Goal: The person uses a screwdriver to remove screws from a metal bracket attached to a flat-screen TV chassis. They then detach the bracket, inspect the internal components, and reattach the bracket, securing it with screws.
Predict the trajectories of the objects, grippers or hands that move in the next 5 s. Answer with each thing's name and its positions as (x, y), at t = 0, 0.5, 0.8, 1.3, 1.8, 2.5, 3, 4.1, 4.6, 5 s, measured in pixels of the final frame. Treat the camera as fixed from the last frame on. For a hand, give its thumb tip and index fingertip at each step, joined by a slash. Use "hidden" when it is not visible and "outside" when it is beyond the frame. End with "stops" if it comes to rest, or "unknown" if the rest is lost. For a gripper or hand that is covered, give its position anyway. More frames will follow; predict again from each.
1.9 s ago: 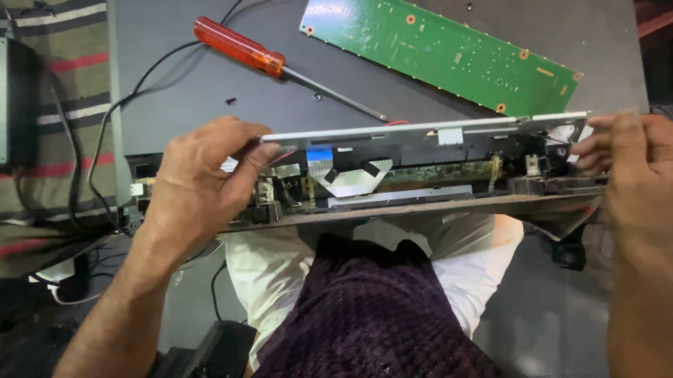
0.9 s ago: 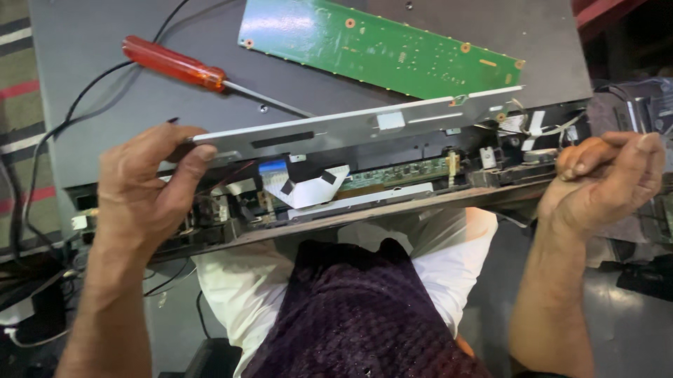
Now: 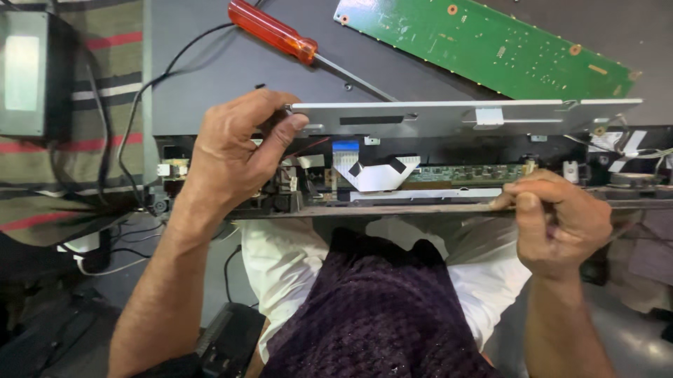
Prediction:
long silver metal bracket: (463, 118) (443, 122) (464, 119) (461, 118) (461, 118) (463, 120) (458, 120) (453, 127) (451, 129) (427, 142)
left hand: (303, 119)/(295, 107) (295, 121)/(287, 109) (304, 119)/(299, 109) (305, 119)/(298, 111) (308, 119)/(299, 107) (312, 118)/(304, 108) (312, 118)/(302, 111) (297, 125)/(288, 112) (289, 137)/(282, 125) (277, 165)/(258, 137)
right hand: (523, 187)/(514, 187) (571, 190)/(551, 199) (596, 187)/(566, 193) (599, 184)/(568, 195) (606, 186)/(572, 194) (627, 189)/(588, 193) outside/(651, 183) (596, 148)/(594, 133) (584, 155)/(572, 146) unknown

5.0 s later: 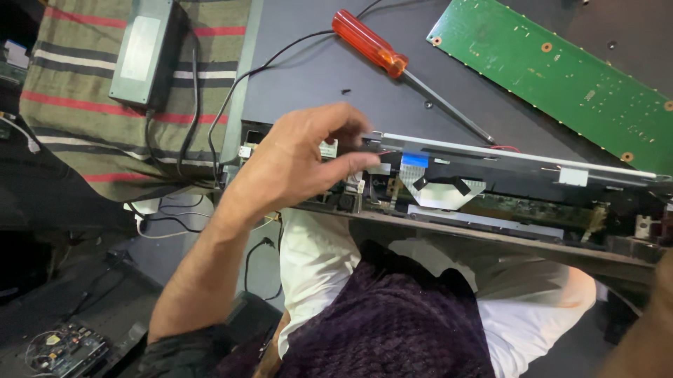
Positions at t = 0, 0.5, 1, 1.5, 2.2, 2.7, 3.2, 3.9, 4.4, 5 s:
long silver metal bracket: (531, 168) (533, 171) (529, 176) (530, 177) (488, 208) (485, 208) (482, 206) (501, 208) (501, 205) (491, 203)
left hand: (374, 164)/(361, 136) (374, 201)/(354, 169) (370, 168)/(373, 141) (372, 167)/(382, 137) (369, 182)/(387, 171) (378, 192)/(388, 177) (386, 200)/(391, 183) (376, 203)/(382, 162) (377, 207)/(382, 179) (429, 229)/(439, 208)

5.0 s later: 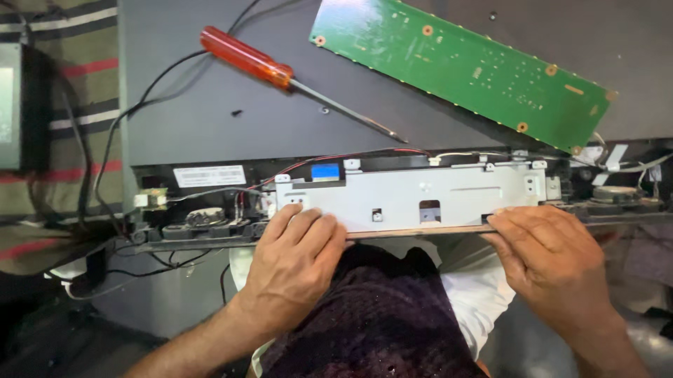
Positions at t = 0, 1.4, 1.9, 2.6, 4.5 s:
red-handled screwdriver: (294, 82) (306, 75) (469, 155) (654, 186) hidden
left hand: (335, 250)/(340, 227) (106, 271)/(97, 260) (154, 258)/(140, 242) (197, 214)/(191, 207) (187, 233)/(184, 225)
right hand: (489, 239)/(496, 220) (313, 125)/(326, 110) (443, 132)/(441, 124) (577, 191)/(589, 180) (481, 192)/(470, 198)

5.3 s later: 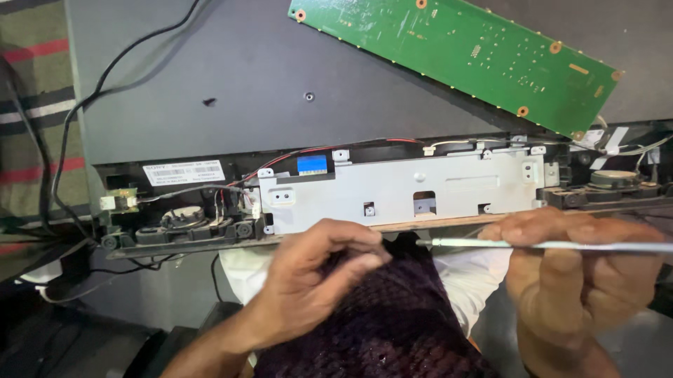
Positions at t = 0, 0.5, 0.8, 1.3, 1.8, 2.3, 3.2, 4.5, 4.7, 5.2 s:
red-handled screwdriver: (620, 247) (616, 254) (611, 252) (629, 291) (647, 273) (671, 281) (593, 210) (574, 267) (602, 267) (592, 294)
small metal screw: hidden (404, 263) (400, 263) (409, 262) (419, 258) (430, 251) hidden hidden hidden hidden
left hand: (372, 265)/(377, 241) (388, 268)/(398, 235) (384, 270)/(397, 236) (396, 269)/(410, 228) (404, 259)/(418, 228) (418, 264)/(431, 208) (394, 238)/(417, 219) (443, 241)/(447, 229) (442, 236)/(449, 228) (461, 248)/(457, 236)
right hand: (561, 241)/(576, 227) (539, 258)/(553, 240) (536, 258)/(551, 239) (541, 275)/(545, 260) (562, 268)/(570, 242) (573, 275)/(578, 250) (499, 213)/(503, 196) (476, 262)/(504, 184) (616, 293)/outside (666, 314)/(665, 241)

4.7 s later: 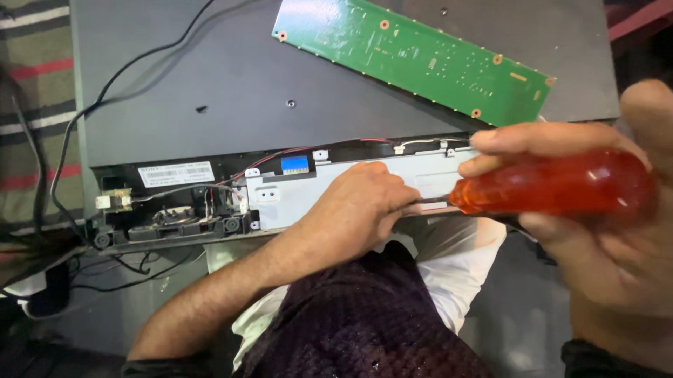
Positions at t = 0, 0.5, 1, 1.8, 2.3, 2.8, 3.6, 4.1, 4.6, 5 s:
red-handled screwdriver: (505, 191) (496, 208) (490, 220) (507, 209) (534, 224) (555, 240) (541, 270) (487, 211) (494, 194) (495, 202)
left hand: (407, 212)/(414, 205) (421, 217)/(418, 208) (424, 223)/(412, 215) (422, 223)/(421, 211) (413, 163)/(422, 157) (433, 158)/(427, 155) (431, 153)/(432, 147) (421, 232)/(452, 211) (424, 222)/(437, 202) (426, 224)/(438, 209)
right hand: (517, 211)/(575, 94) (540, 210)/(536, 161) (515, 235)/(567, 137) (525, 215)/(555, 124) (570, 226)/(576, 124) (609, 260)/(608, 183) (562, 268)/(564, 175) (542, 235)/(571, 154) (512, 235)/(540, 134) (551, 219)/(542, 157)

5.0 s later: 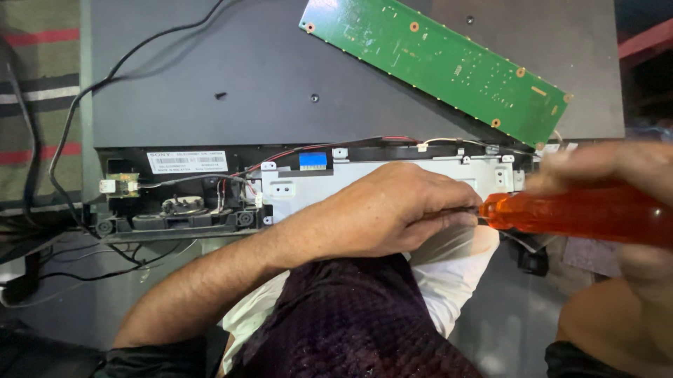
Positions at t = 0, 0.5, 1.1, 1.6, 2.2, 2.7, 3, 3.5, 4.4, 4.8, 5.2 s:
red-handled screwdriver: (536, 212) (542, 216) (546, 220) (535, 211) (540, 219) (518, 196) (498, 187) (484, 198) (484, 215) (489, 213) (535, 244)
left hand: (470, 230)/(481, 216) (474, 231)/(483, 214) (473, 230)/(486, 211) (471, 230)/(480, 213) (476, 232)/(484, 217) (465, 237)/(474, 221) (454, 235)/(460, 220) (236, 232)/(268, 210) (135, 224)/(142, 216) (136, 235)/(137, 227) (198, 232)/(216, 231)
right hand: (595, 233)/(590, 171) (581, 227)/(590, 167) (567, 227)/(553, 165) (594, 237)/(585, 190) (583, 209)/(567, 170) (530, 174)/(525, 156) (505, 177)/(499, 164) (500, 175)/(490, 167) (465, 219)/(456, 194) (458, 221)/(443, 218) (565, 251)/(542, 236)

